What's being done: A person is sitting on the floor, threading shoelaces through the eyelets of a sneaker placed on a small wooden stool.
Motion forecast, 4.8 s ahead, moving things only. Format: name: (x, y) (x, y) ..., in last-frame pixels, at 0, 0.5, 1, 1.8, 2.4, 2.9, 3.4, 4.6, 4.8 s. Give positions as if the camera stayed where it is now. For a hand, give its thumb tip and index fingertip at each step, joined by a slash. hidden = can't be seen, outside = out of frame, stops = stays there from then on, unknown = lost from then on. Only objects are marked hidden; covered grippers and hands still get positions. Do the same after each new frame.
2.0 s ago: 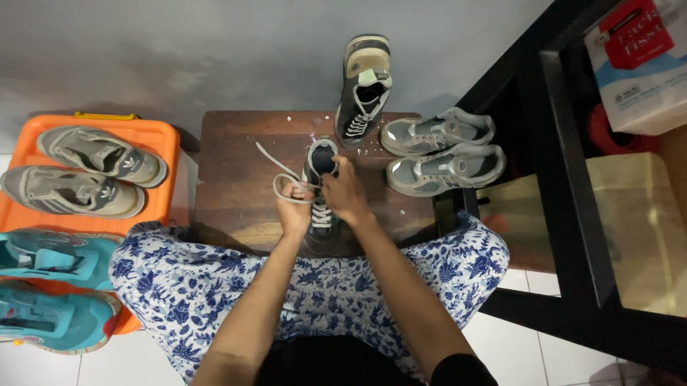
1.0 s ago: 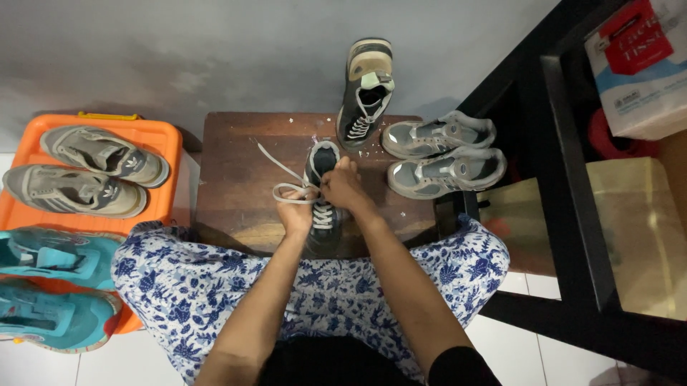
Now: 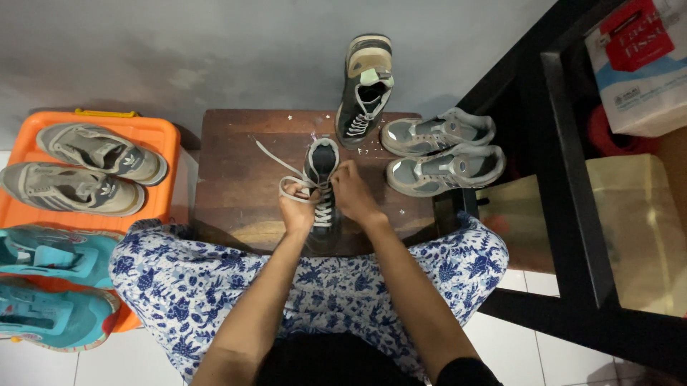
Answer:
light gray shoelace: (311, 189) (321, 187) (323, 187) (325, 186) (325, 185) (326, 185) (330, 184) stops
left hand: (320, 192)/(305, 188) (321, 194)/(308, 187) (321, 194)/(309, 188) (319, 195)/(311, 187) (318, 194)/(311, 187) (312, 190)/(309, 174) (317, 179)/(321, 170) (327, 187)/(326, 185) (330, 188)/(326, 186)
right hand: (335, 178)/(337, 180) (362, 177)/(364, 178) (380, 169)/(374, 173) (420, 157)/(415, 157) (445, 150)/(437, 150) (451, 150)/(446, 148) (458, 149)/(452, 149) (457, 159)/(452, 158) (452, 154)/(449, 154)

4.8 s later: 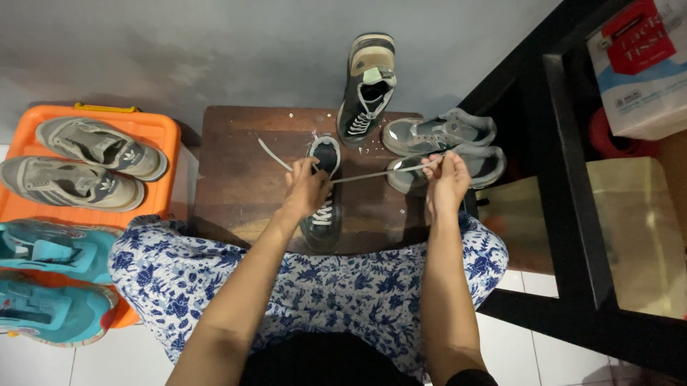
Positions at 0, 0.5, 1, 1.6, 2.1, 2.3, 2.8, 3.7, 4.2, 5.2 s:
light gray shoelace: (332, 183) (332, 182) (332, 182) (331, 183) (330, 185) (331, 185) (331, 186) (327, 190) (326, 190) (317, 183)
left hand: (330, 185)/(326, 184) (332, 184)/(327, 178) (333, 186)/(328, 179) (331, 184)/(329, 175) (333, 186)/(331, 175) (333, 186)/(331, 175) (333, 186)/(331, 175) (322, 183)/(331, 178) (324, 177)/(326, 178) (279, 151)/(281, 145)
right hand: (453, 153)/(450, 153) (399, 174)/(396, 174) (398, 173)/(394, 168) (379, 177)/(380, 171) (346, 177)/(347, 174) (347, 181)/(346, 178) (341, 183)/(341, 180) (339, 183)/(337, 173) (338, 183)/(333, 173) (340, 184)/(330, 174)

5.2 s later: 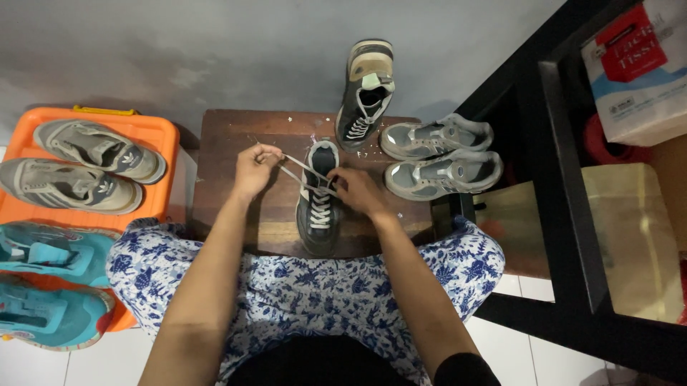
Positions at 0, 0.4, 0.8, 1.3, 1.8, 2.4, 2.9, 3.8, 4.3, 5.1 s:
left hand: (279, 156)/(281, 150) (264, 150)/(265, 146) (252, 148)/(253, 144) (224, 141)/(224, 136) (227, 136)/(227, 131) (264, 138)/(265, 134) (330, 179)/(329, 168) (323, 170)/(329, 164) (319, 175)/(319, 170) (299, 168)/(300, 166)
right hand: (339, 189)/(329, 179) (339, 187)/(331, 178) (338, 181)/(329, 177) (340, 181)/(328, 175) (332, 187)/(329, 178) (326, 160)/(329, 158) (336, 163)/(333, 155) (332, 174)/(323, 161) (337, 169)/(332, 160) (335, 170)/(335, 171)

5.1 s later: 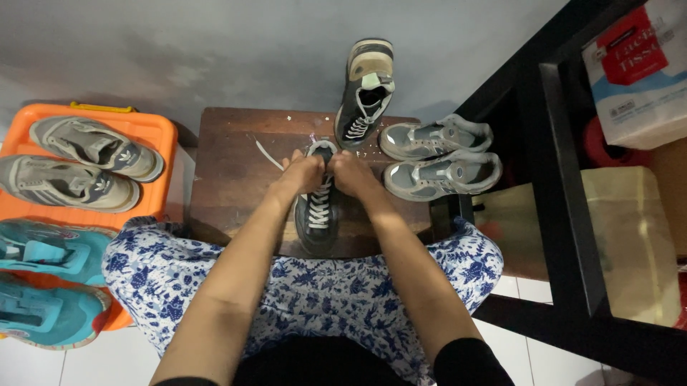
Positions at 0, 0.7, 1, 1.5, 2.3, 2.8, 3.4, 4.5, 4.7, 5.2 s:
light gray shoelace: (323, 188) (323, 188) (323, 188) (323, 189) (323, 190) (324, 190) (321, 188) (311, 189) (311, 188) (309, 181)
left hand: (297, 167)/(298, 165) (317, 178)/(314, 172) (320, 162)/(314, 169) (326, 175)/(320, 180) (324, 184)/(322, 180) (325, 184)/(321, 179) (314, 176)/(317, 168) (298, 179)/(286, 180) (293, 175)/(286, 172) (252, 157)/(256, 154)
right hand: (334, 169)/(333, 170) (340, 177)/(338, 174) (339, 179)/(336, 174) (340, 181)/(333, 171) (340, 178)/(333, 168) (339, 182)/(335, 172) (343, 181)/(333, 172) (312, 185)/(308, 179) (313, 183)/(311, 179) (316, 180)/(316, 179)

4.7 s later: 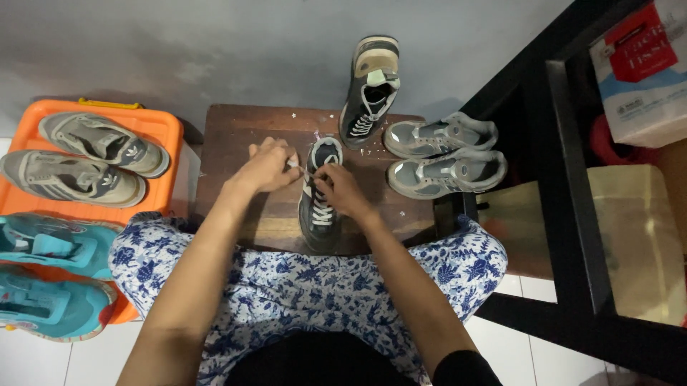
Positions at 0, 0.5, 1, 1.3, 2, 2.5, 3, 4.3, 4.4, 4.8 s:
left hand: (297, 172)/(290, 169) (257, 155)/(261, 151) (239, 146)/(242, 140) (270, 160)/(272, 151) (303, 184)/(303, 180) (311, 178)/(308, 175) (310, 178)/(306, 173) (315, 180)/(310, 177) stops
right hand: (317, 181)/(315, 177) (320, 177)/(320, 177) (313, 180)/(314, 180) (299, 166)/(300, 175) (294, 165)/(290, 165) (326, 171)/(324, 168) (325, 179)/(323, 177) stops

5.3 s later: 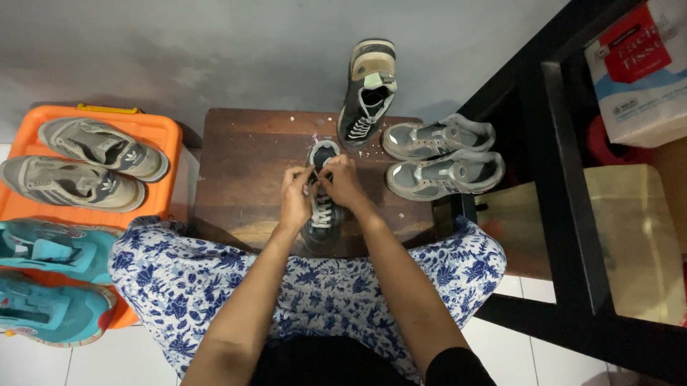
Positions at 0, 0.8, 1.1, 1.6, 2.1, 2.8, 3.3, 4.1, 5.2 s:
light gray shoelace: (319, 190) (324, 188) (323, 186) (326, 182) (326, 181) (327, 179) (327, 179) (329, 179) (326, 186)
left hand: (316, 179)/(310, 167) (320, 183)/(321, 177) stops
right hand: (321, 181)/(321, 179) (334, 172)/(337, 173) (347, 168)/(348, 170) (373, 157)/(369, 158) (394, 152)/(390, 152) (416, 143)/(412, 141) (424, 136)/(421, 135) (417, 129)/(416, 127) (340, 177)/(340, 174)

